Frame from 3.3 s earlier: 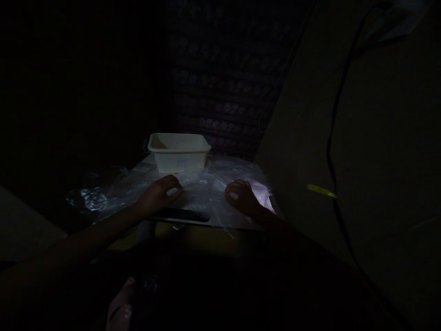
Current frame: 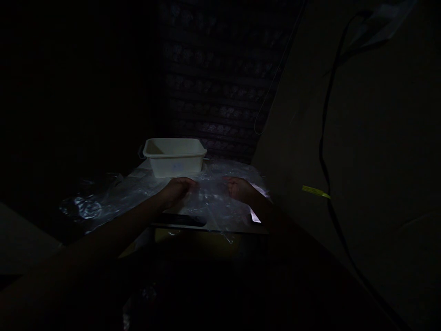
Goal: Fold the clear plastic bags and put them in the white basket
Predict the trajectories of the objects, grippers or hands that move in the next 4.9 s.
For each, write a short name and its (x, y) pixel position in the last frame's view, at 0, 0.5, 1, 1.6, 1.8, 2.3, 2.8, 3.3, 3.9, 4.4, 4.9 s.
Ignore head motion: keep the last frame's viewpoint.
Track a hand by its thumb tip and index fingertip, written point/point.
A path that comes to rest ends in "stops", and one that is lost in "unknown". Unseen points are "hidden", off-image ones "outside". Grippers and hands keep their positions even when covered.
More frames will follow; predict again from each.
clear plastic bag: (210, 191) (207, 191) (209, 199) (210, 191) (208, 187) (207, 186) (207, 186) (207, 189) (207, 184) (207, 178) (206, 179)
left hand: (192, 188)/(194, 185) (189, 182)/(197, 179) (210, 194)/(211, 196) (207, 190)/(206, 191) (206, 188)/(205, 190) (202, 187)/(202, 187) (198, 184)/(202, 181) (200, 180)/(201, 183) (199, 171)/(201, 179) (200, 171)/(200, 177) (196, 169)/(199, 172)
right hand: (227, 181)/(224, 180) (222, 183)/(222, 178) (214, 181)/(211, 175) (214, 182)/(219, 185) (212, 187)/(214, 188) (213, 186)/(215, 186) (218, 185)/(216, 180) (213, 181)/(216, 186) (211, 171)/(211, 180) (213, 170)/(216, 181) (215, 167)/(213, 176)

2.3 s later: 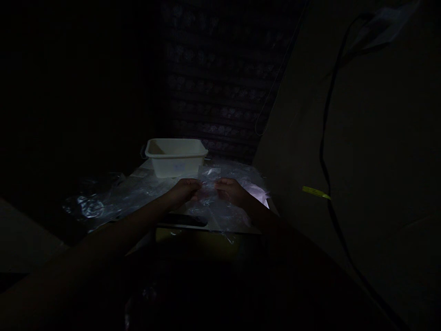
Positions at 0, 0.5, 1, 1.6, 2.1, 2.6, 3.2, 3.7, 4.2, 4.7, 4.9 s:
clear plastic bag: (209, 186) (208, 186) (208, 189) (208, 184) (208, 178) (208, 179) (204, 190) (197, 192) (201, 190) (199, 189) (198, 186)
left hand: (203, 187)/(203, 187) (200, 184)/(204, 181) (202, 180)/(202, 183) (201, 171)/(202, 179) (201, 171)/(202, 178) (198, 169)/(200, 172) (202, 183)/(204, 186) (196, 181)/(197, 185) (202, 184)/(203, 187) (198, 180)/(195, 186) (195, 178)/(193, 183)
right hand: (215, 186)/(217, 187) (220, 186)/(217, 180) (215, 182)/(217, 186) (213, 171)/(213, 180) (214, 170)/(217, 181) (216, 167)/(215, 176) (207, 185)/(206, 189) (201, 195)/(204, 199) stops

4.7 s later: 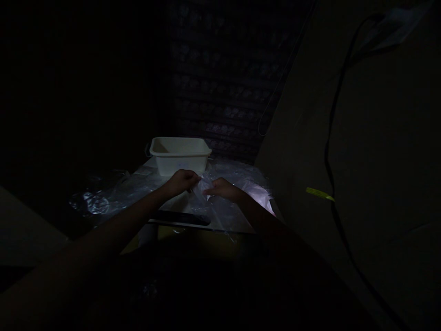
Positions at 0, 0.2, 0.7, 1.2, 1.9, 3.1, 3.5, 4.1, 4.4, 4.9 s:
clear plastic bag: (203, 188) (202, 185) (204, 183) (204, 183) (205, 175) (211, 173) (199, 165) (172, 166) (171, 170) (172, 162)
left hand: (202, 179)/(199, 184) (199, 177)/(197, 181) (202, 176)/(201, 180) (201, 176)/(198, 181) (202, 181)/(199, 182) (161, 151)/(157, 156) unknown
right hand: (203, 194)/(207, 195) (205, 193)/(209, 196) (202, 195)/(202, 192) (207, 181)/(209, 185) (208, 181)/(208, 178) (211, 168)/(216, 172) (204, 164)/(206, 168) (174, 160)/(167, 159) (169, 167)/(166, 163) (197, 148)/(194, 147)

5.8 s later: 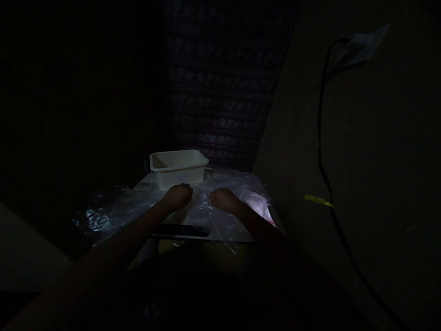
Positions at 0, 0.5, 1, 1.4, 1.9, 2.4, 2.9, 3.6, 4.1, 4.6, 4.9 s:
clear plastic bag: (141, 204) (146, 202) (149, 201) (137, 203) (162, 195) (187, 196) (188, 198) (187, 203) (187, 203) (194, 206) (197, 208)
left hand: (190, 196)/(190, 197) (189, 201)/(188, 203) (152, 187)/(149, 186) (130, 192)/(127, 192) (175, 169)/(176, 168) (201, 174)/(199, 174) (182, 174)/(181, 176) (173, 174)/(170, 176) (192, 182)/(197, 181) (185, 183)/(185, 183) (188, 178)/(184, 181)
right hand: (213, 201)/(210, 202) (205, 219)/(201, 213) (198, 214)/(199, 208) (192, 211)/(194, 206) (198, 193)/(198, 190) (202, 185)/(203, 176) (214, 176)/(215, 177) (221, 187)/(222, 190) (207, 191)/(204, 170) (218, 178)/(217, 179) (220, 179)/(221, 183)

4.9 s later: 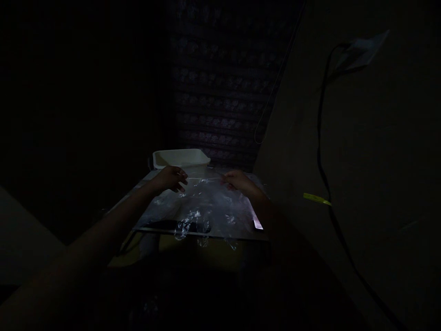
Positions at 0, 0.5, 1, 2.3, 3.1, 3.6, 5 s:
clear plastic bag: (203, 202) (206, 192) (207, 203) (194, 203) (196, 204) (198, 204) (201, 204)
left hand: (190, 176)/(186, 178) (191, 168)/(191, 166) (183, 204)/(193, 199) (186, 204)/(184, 193) (183, 216)/(180, 221) (183, 217)/(181, 220) (184, 221)/(182, 224)
right hand: (222, 178)/(223, 182) (231, 170)/(227, 168) (231, 211)/(225, 212) (193, 187)/(191, 187) (196, 183)/(196, 185) (198, 185)/(197, 184) (210, 179)/(207, 180)

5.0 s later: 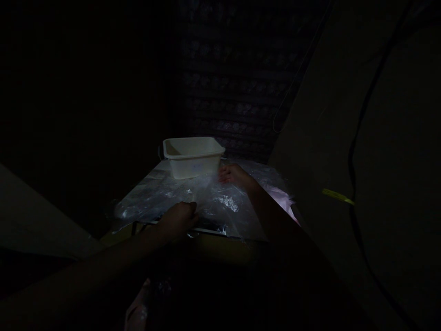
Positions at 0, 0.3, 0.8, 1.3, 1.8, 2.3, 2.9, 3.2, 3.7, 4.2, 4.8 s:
left hand: (196, 216)/(194, 218) (195, 217)/(199, 214) (198, 207)/(199, 205) (201, 215)/(201, 211) (201, 216)/(199, 223) (203, 212)/(201, 222) (206, 219)/(204, 215) (207, 213)/(205, 220) (210, 223)/(207, 219) (209, 223)/(207, 228) (208, 225)/(205, 230)
right hand: (223, 171)/(220, 172) (221, 177)/(220, 173) (224, 180)/(217, 177) (225, 179)/(217, 176) (203, 199)/(206, 173) (221, 183)/(220, 181) (220, 179)/(215, 178) (223, 178)/(218, 175) (224, 184)/(219, 179) (223, 185)/(218, 184) (205, 209)/(206, 179)

